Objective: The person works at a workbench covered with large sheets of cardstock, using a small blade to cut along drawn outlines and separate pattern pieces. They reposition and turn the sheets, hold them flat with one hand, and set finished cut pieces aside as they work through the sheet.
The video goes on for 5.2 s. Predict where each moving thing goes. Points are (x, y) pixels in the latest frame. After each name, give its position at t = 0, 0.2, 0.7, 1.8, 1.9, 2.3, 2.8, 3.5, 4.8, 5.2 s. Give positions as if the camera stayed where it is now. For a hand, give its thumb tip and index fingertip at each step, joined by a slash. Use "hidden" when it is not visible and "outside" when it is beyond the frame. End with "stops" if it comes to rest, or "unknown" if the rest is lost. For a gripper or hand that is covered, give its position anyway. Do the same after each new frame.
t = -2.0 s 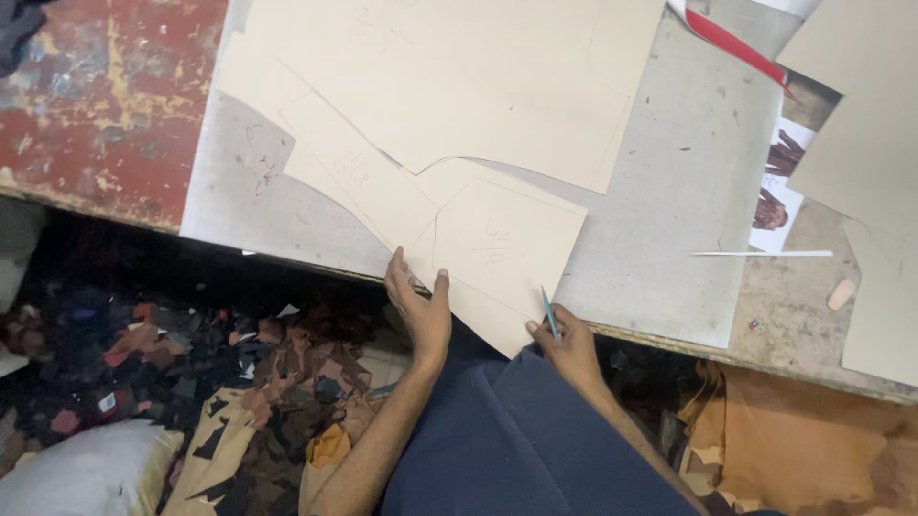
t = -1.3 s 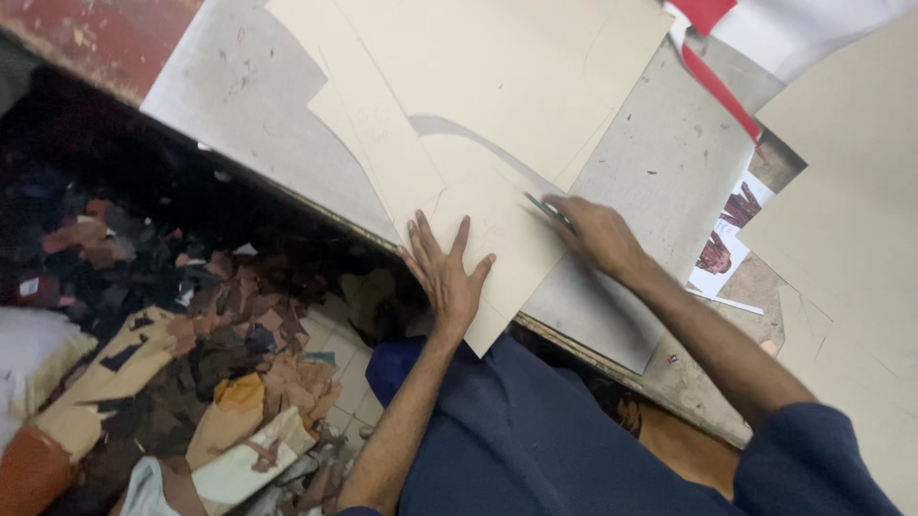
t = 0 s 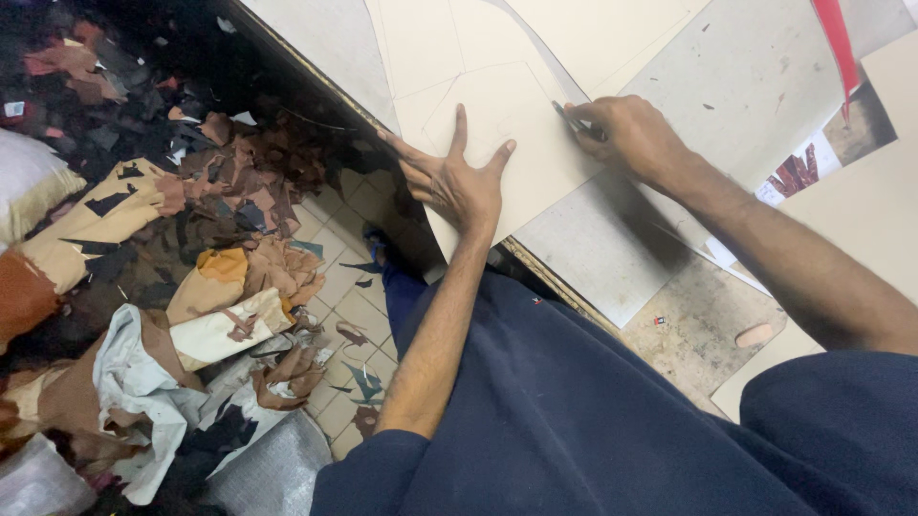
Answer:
blue craft knife: (578, 122) (590, 145) (620, 194) (539, 147) (530, 143) (528, 141) (552, 173) (612, 247) (539, 116) (531, 135)
long cardstock pattern piece: (463, 89) (465, 88) (476, 86) (522, 84) (520, 78) (524, 84) (547, 96) (546, 105) (516, 57) (521, 73)
left hand: (513, 150)/(462, 111) (513, 152)/(462, 114) (516, 152)/(465, 115) (537, 207)/(480, 122) (537, 211)/(482, 124) (540, 210)/(485, 125) (540, 209)/(488, 129) (542, 203)/(491, 130) (501, 160)/(523, 73) (505, 169)/(527, 84)
right hand: (581, 134)/(568, 110) (598, 156)/(580, 133) (628, 211)/(613, 184) (544, 163)/(531, 135) (537, 157)/(522, 129) (531, 152)/(519, 130) (559, 186)/(542, 163) (623, 263)/(603, 238) (532, 129)/(548, 101) (529, 130)/(545, 107)

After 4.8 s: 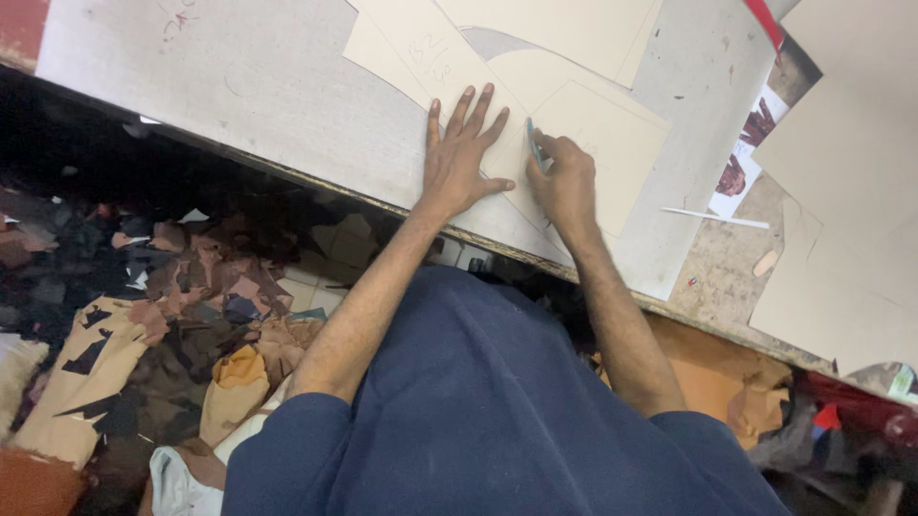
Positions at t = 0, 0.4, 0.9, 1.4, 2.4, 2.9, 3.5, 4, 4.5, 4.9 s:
blue craft knife: (535, 146) (536, 166) (531, 186) (541, 235) (553, 128) (536, 142) (508, 177) (641, 222) (656, 220) (740, 265)
long cardstock pattern piece: (495, 100) (501, 111) (505, 116) (484, 105) (451, 112) (445, 117) (447, 116) (452, 95) (443, 80) (438, 68)
pentagonal cardstock pocket piece: hidden hidden hidden hidden hidden hidden hidden (578, 177) (588, 166) outside
left hand: (510, 192)/(506, 112) (515, 198)/(512, 120) (518, 199)/(515, 121) (503, 195)/(504, 122) (468, 190)/(510, 129) (475, 192)/(511, 133) (474, 190)/(510, 130) (476, 181)/(511, 108) (476, 171)/(508, 97) (492, 157)/(489, 66)
right hand: (532, 159)/(538, 131) (534, 163)/(539, 138) (527, 199)/(534, 175) (540, 228)/(540, 203) (545, 130)/(567, 117) (525, 145)/(547, 131) (497, 182)/(517, 165) (597, 211)/(638, 229) (628, 221)/(641, 221) (720, 260)/(724, 249)

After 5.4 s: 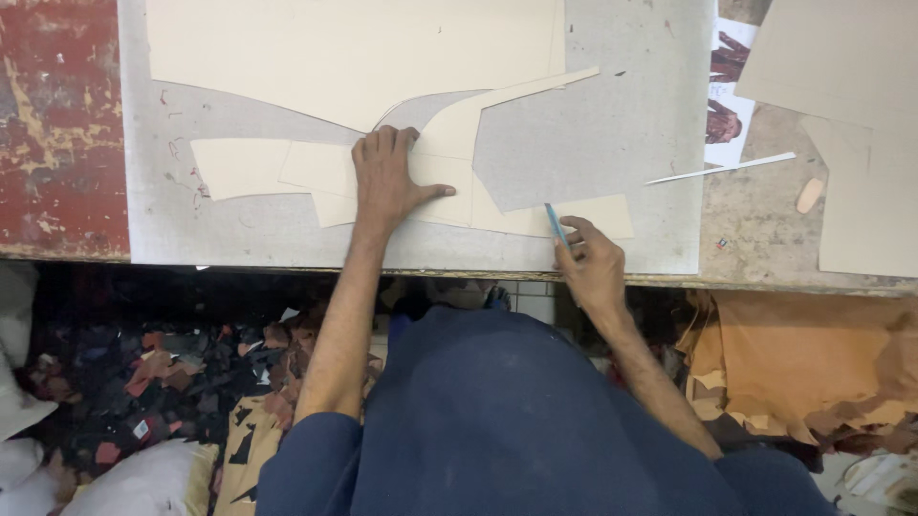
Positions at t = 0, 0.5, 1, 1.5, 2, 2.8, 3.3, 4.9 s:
blue craft knife: (556, 228) (488, 189) (491, 202) (488, 273) (561, 264) (334, 141) (302, 169) (404, 192)
long cardstock pattern piece: (380, 175) (386, 183) (392, 186) (395, 189) (388, 179) (380, 182) (361, 181) hidden
notched cardstock offcut: hidden hidden hidden (545, 223) (543, 295) (593, 246) stops
left hand: (452, 195)/(413, 134) (475, 230)/(462, 167) (484, 235)/(473, 171) (485, 235)/(474, 171) (471, 219)/(455, 163) (364, 195)/(296, 161) (352, 203)/(255, 160) unknown
right hand: (559, 240)/(563, 219) (484, 198)/(490, 172) (485, 207)/(492, 184) (483, 278)/(489, 253) (572, 269)/(559, 248) (351, 149)/(329, 139) (315, 174)/(293, 165) (417, 198)/(396, 189)

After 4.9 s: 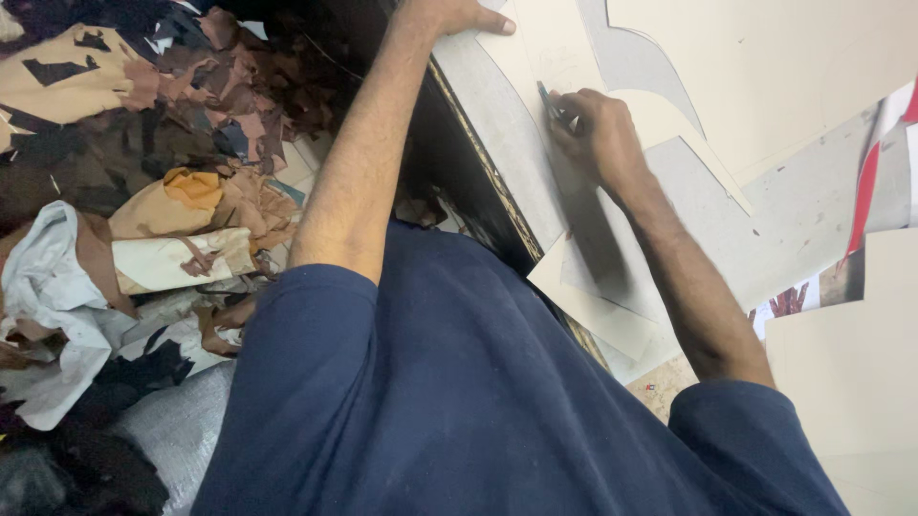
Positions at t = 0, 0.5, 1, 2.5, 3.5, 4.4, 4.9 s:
blue craft knife: (554, 109) (571, 179) (589, 241) outside outside (566, 121) (596, 150)
long cardstock pattern piece: hidden hidden (562, 74) (557, 69) (549, 69) (550, 48) (549, 76)
right hand: (555, 126)/(552, 97) (571, 196)/(567, 172) (595, 249)/(582, 226) outside outside (551, 138)/(575, 102) (587, 172)/(603, 147)

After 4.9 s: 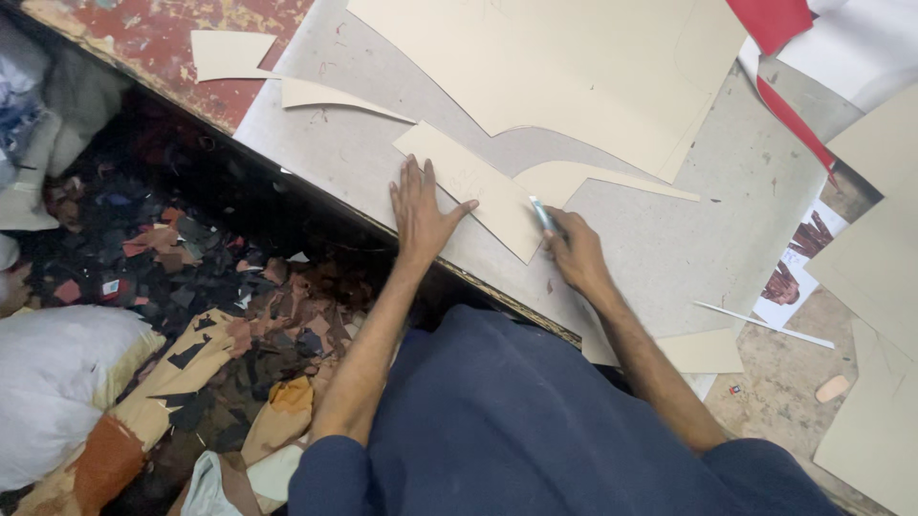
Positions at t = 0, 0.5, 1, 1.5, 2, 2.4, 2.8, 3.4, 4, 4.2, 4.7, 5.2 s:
blue craft knife: (542, 215) (610, 207) (598, 266) (587, 263) (570, 265) (695, 282) (689, 341) (617, 214) (609, 181) (569, 207) (561, 174) (561, 176)
long cardstock pattern piece: (476, 188) (484, 193) (493, 213) (488, 211) (480, 217) (559, 174) (583, 206) (587, 206) (587, 220) (554, 239) stops
left hand: (472, 204)/(419, 160) (480, 206)/(438, 142) (479, 224)/(481, 166) (476, 236)/(469, 177) (467, 228)/(451, 196) (529, 204)/(536, 183) (569, 221)/(567, 179) (584, 271)/(589, 204) (575, 307)/(570, 212) (555, 331)/(544, 239) (558, 315)/(541, 223) (560, 315)/(547, 217)
right hand: (545, 234)/(548, 209) (589, 212)/(612, 186) (584, 272)/(610, 265) (555, 274)/(592, 260) (555, 282)/(576, 273) (684, 289)/(687, 287) (684, 341)/(696, 330) (613, 219)/(622, 199) (605, 196)/(613, 180) (573, 217)/(579, 199) (559, 181)/(561, 159) (561, 187)/(560, 167)

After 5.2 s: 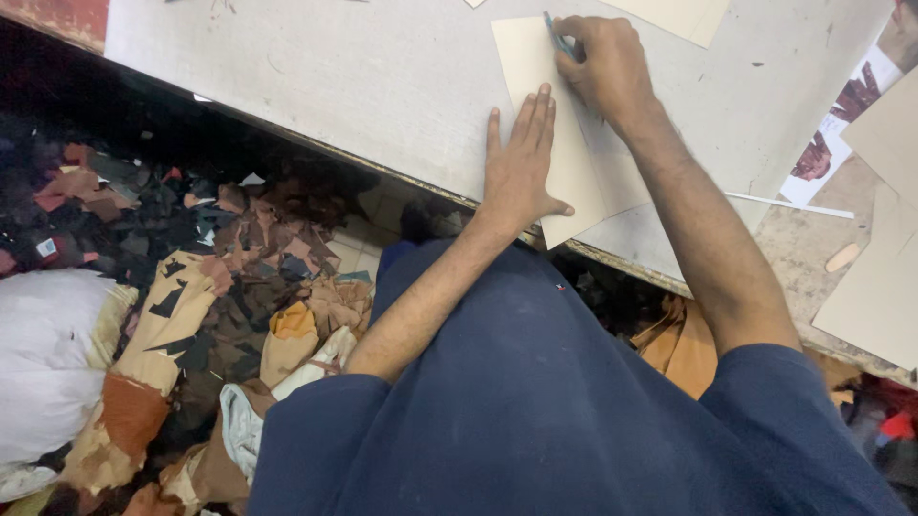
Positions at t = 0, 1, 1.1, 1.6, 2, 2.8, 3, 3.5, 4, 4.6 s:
blue craft knife: (561, 39) (576, 87) (577, 83) (562, 42) (561, 45) (573, 79) (579, 98) (587, 130) (600, 167) (612, 203)
right hand: (561, 54)/(559, 25) (572, 98)/(573, 68) (571, 93)/(573, 63) (559, 56)/(560, 25) (559, 61)/(559, 28) (570, 89)/(569, 59) (575, 108)/(574, 80) (584, 141)/(584, 114) (595, 177)/(593, 155) (605, 209)/(603, 186)

